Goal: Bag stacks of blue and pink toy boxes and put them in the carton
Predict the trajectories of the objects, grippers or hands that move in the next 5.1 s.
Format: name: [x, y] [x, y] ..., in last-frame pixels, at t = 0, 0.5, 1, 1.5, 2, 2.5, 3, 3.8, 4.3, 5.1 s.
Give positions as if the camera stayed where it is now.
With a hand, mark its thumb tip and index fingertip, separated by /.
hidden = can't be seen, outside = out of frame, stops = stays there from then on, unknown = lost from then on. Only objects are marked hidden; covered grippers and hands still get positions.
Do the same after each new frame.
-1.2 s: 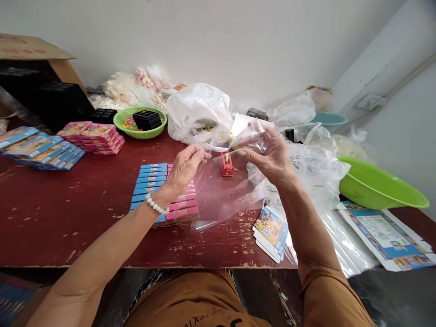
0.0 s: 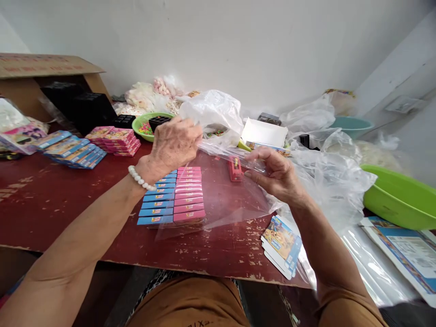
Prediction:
stack of blue and pink toy boxes in a display tray: [173, 197] [173, 197] [173, 197] [173, 197] [173, 197] [173, 197] [173, 197] [172, 221] [171, 244] [185, 270]
clear plastic bag: [215, 186] [203, 174] [207, 143] [207, 148] [204, 151] [180, 125] [177, 121] [170, 164] [165, 194] [172, 203]
left hand: [195, 139]/[192, 145] [191, 112]/[182, 120] [170, 124]/[173, 121] [168, 149]/[169, 137] [165, 144]/[172, 148] [134, 108]/[133, 102] [128, 134]/[133, 135] unknown
right hand: [246, 171]/[244, 162] [253, 165]/[249, 169] [256, 144]/[245, 150] [250, 142]/[240, 142] [238, 141]/[236, 144] [228, 124]/[224, 129] [219, 138]/[214, 134] unknown

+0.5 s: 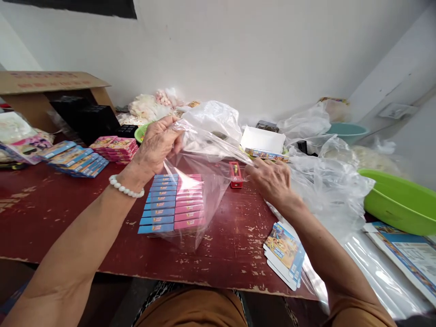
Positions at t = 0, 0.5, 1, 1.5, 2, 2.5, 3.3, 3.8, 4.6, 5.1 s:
stack of blue and pink toy boxes in a display tray: [174, 204] [174, 204] [174, 204] [174, 204] [174, 204] [174, 204] [173, 228] [172, 253] [186, 281] [186, 281]
clear plastic bag: [203, 182] [207, 152] [207, 156] [205, 159] [181, 135] [178, 131] [171, 172] [166, 202] [173, 211] [172, 200]
left hand: [191, 124]/[183, 131] [171, 135]/[174, 132] [170, 159]/[171, 147] [166, 153]/[174, 157] [138, 121]/[137, 114] [132, 144]/[136, 145] unknown
right hand: [252, 172]/[248, 176] [254, 152]/[244, 157] [248, 149]/[239, 150] [237, 149]/[235, 151] [226, 133]/[223, 137] [219, 146]/[214, 143] unknown

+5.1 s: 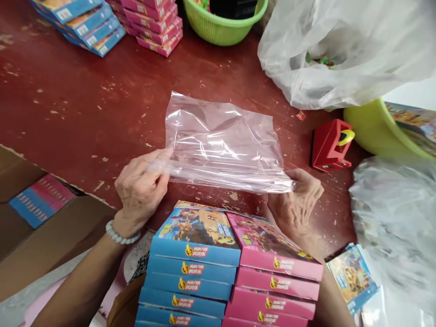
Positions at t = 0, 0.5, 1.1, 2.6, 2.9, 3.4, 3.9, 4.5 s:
stack of blue and pink toy boxes in a display tray: [232, 271] [232, 271] [232, 271] [253, 285] hidden [329, 308] [304, 255] [304, 255]
clear plastic bag: [223, 150] [222, 184] [232, 203] outside hidden hidden [338, 194] hidden
left hand: [166, 166]/[174, 151] [162, 220]/[171, 221] [145, 238]/[150, 236] unknown

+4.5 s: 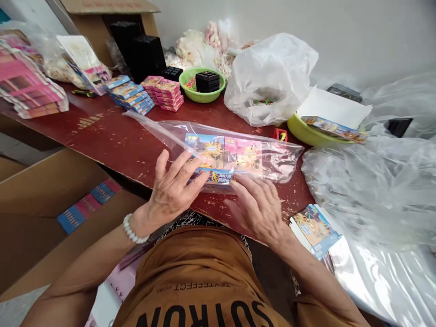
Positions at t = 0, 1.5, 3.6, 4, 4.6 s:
clear plastic bag: [221, 154] [210, 146] hidden [185, 170] [186, 155]
left hand: [201, 184]/[207, 178] [230, 176]/[240, 162] unknown
right hand: [234, 197]/[232, 182] [220, 130]/[216, 100] unknown

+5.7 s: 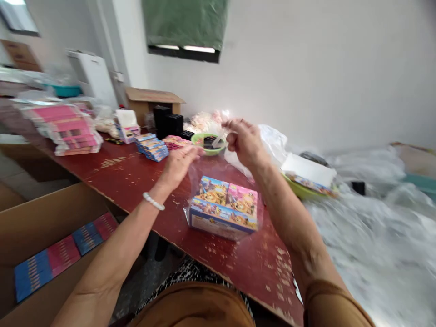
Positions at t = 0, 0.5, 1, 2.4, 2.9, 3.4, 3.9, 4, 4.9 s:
stack of blue and pink toy boxes in a display tray: [224, 208] [224, 208] [224, 208] [229, 206] [233, 201] [232, 202] [229, 206] [228, 208] [224, 203]
clear plastic bag: [221, 191] [225, 193] [229, 195] [216, 202] [224, 198] [224, 202] [223, 207] [222, 209] [224, 201]

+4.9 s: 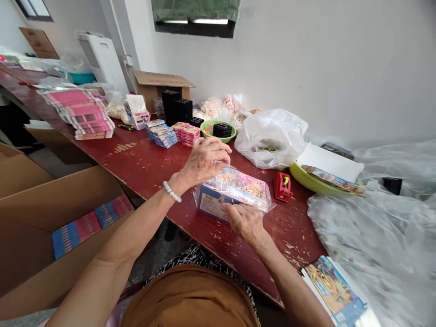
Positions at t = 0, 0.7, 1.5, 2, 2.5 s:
clear plastic bag: [233, 192] [232, 190] [234, 190] [229, 189] [225, 185]
left hand: [221, 161]/[224, 163] [187, 182]/[182, 177] [175, 186]/[177, 177] [236, 194]/[237, 185] [238, 200]/[238, 176]
right hand: [231, 205]/[227, 211] [232, 205]/[227, 210] [234, 216]/[221, 203] unknown

